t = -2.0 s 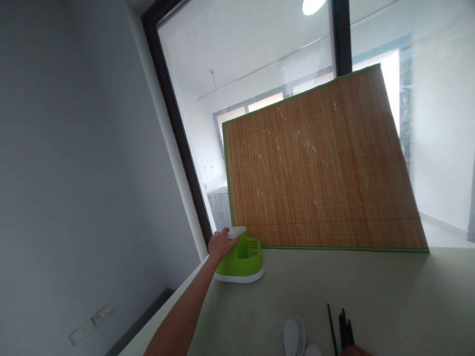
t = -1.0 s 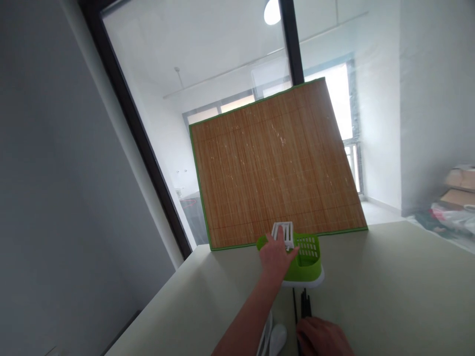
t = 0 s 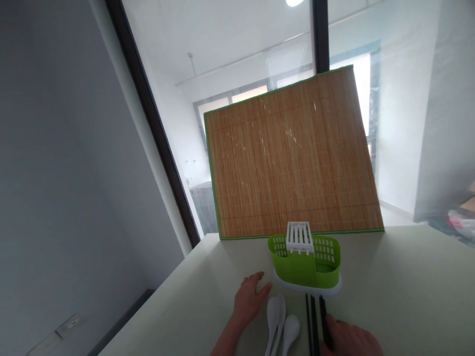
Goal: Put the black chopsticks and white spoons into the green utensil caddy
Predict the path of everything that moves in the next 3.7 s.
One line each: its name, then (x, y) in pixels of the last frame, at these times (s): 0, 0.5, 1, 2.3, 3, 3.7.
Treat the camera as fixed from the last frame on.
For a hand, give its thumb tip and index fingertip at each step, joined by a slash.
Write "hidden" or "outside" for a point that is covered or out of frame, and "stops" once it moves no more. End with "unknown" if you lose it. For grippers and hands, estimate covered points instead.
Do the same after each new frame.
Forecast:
green utensil caddy: (305, 263) (309, 262) (317, 262) stops
pair of black chopsticks: hidden hidden (320, 317) (324, 304) (328, 308) (292, 256)
left hand: (267, 285)/(263, 274) (293, 278)/(278, 249) (297, 280)/(283, 257) (336, 309)/(336, 286) (330, 299)/(334, 293) (288, 242)/(288, 237)

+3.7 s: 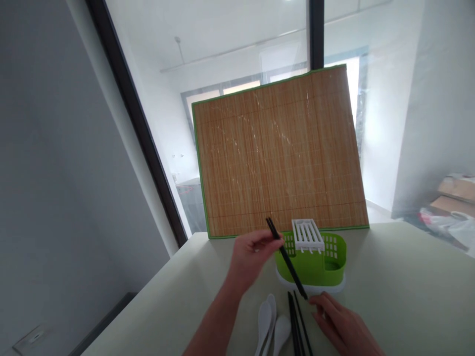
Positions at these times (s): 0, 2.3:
pair of black chopsticks: (286, 258) (289, 238)
pair of black chopsticks: (302, 323) (304, 304)
left hand: (281, 243)/(282, 238) (274, 250)/(278, 246)
right hand: (317, 316)/(310, 308) (319, 324)/(315, 328)

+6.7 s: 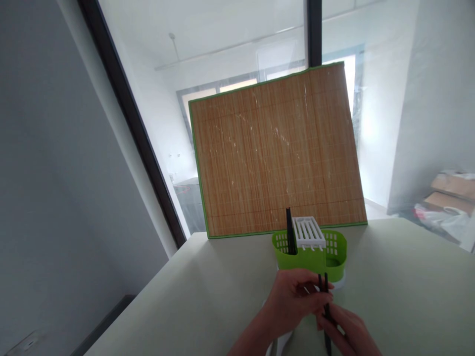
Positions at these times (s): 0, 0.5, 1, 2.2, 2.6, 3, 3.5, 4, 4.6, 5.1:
pair of black chopsticks: (326, 312) (320, 313) (275, 227) (288, 232) stops
white soup spoon: (267, 333) (267, 333) (267, 333) (267, 333) (267, 333) (263, 332) (255, 312) (311, 308) (290, 246) (281, 237)
left hand: (334, 301)/(333, 292) (326, 301)/(328, 298) (268, 219)/(269, 214) (289, 222)/(285, 225) (269, 267)/(270, 269) (271, 305)/(272, 296) (252, 273)/(252, 277) (297, 282)/(299, 285) (270, 231)/(270, 231) (273, 221)/(272, 223)
right hand: (321, 322)/(319, 326) (313, 324)/(310, 330) (319, 318)/(311, 294) unknown

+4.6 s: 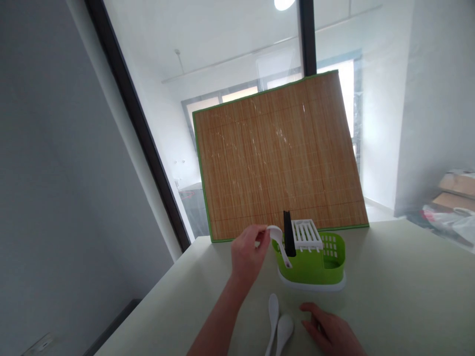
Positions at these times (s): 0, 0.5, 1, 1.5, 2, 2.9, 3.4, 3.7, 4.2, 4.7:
white soup spoon: (273, 323) (273, 323) (273, 323) (273, 323) (268, 299) (313, 308) (285, 231) (284, 235) (285, 239) (282, 240)
left hand: (268, 233)/(268, 232) (273, 224)/(272, 226) (276, 230)/(273, 223) (271, 298)/(273, 287) (262, 266)/(261, 268) (301, 293)/(308, 284) (274, 221)/(275, 215) (278, 225)/(277, 224) (278, 231)/(279, 228) (273, 270)/(273, 260)
right hand: (307, 322)/(300, 313) (307, 328)/(303, 334) (309, 333)/(304, 336) (309, 334)/(308, 343) (305, 323)/(300, 312) (308, 319)/(312, 330) (313, 332)/(303, 321) (314, 336)/(304, 330) stops

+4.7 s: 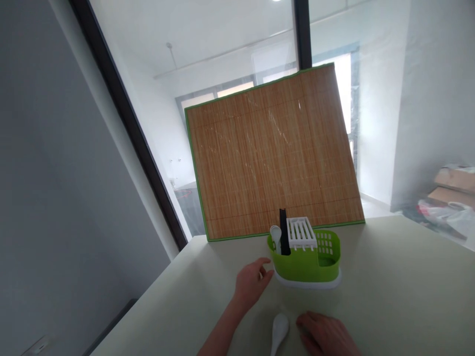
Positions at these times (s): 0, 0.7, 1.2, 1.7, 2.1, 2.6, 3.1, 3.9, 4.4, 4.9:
white soup spoon: (278, 336) (283, 326) (293, 312) (296, 314) (278, 264) (275, 236) (276, 240) stops
left hand: (268, 270)/(268, 259) (285, 293)/(286, 305) (285, 292)/(291, 289) (282, 297)/(286, 286) (264, 252)/(267, 242) (269, 227)/(269, 222) (273, 230)/(273, 228) (282, 279)/(281, 288) (298, 312)/(293, 321) (305, 326)/(301, 329)
right hand: (308, 335)/(299, 330) (299, 338)/(292, 330) (296, 329)/(298, 338) (296, 327)/(302, 341) (299, 329)/(292, 314) (300, 332)/(291, 320) (300, 335)/(291, 325) (303, 321)/(295, 314) (314, 272)/(326, 253) (292, 248)/(323, 236)

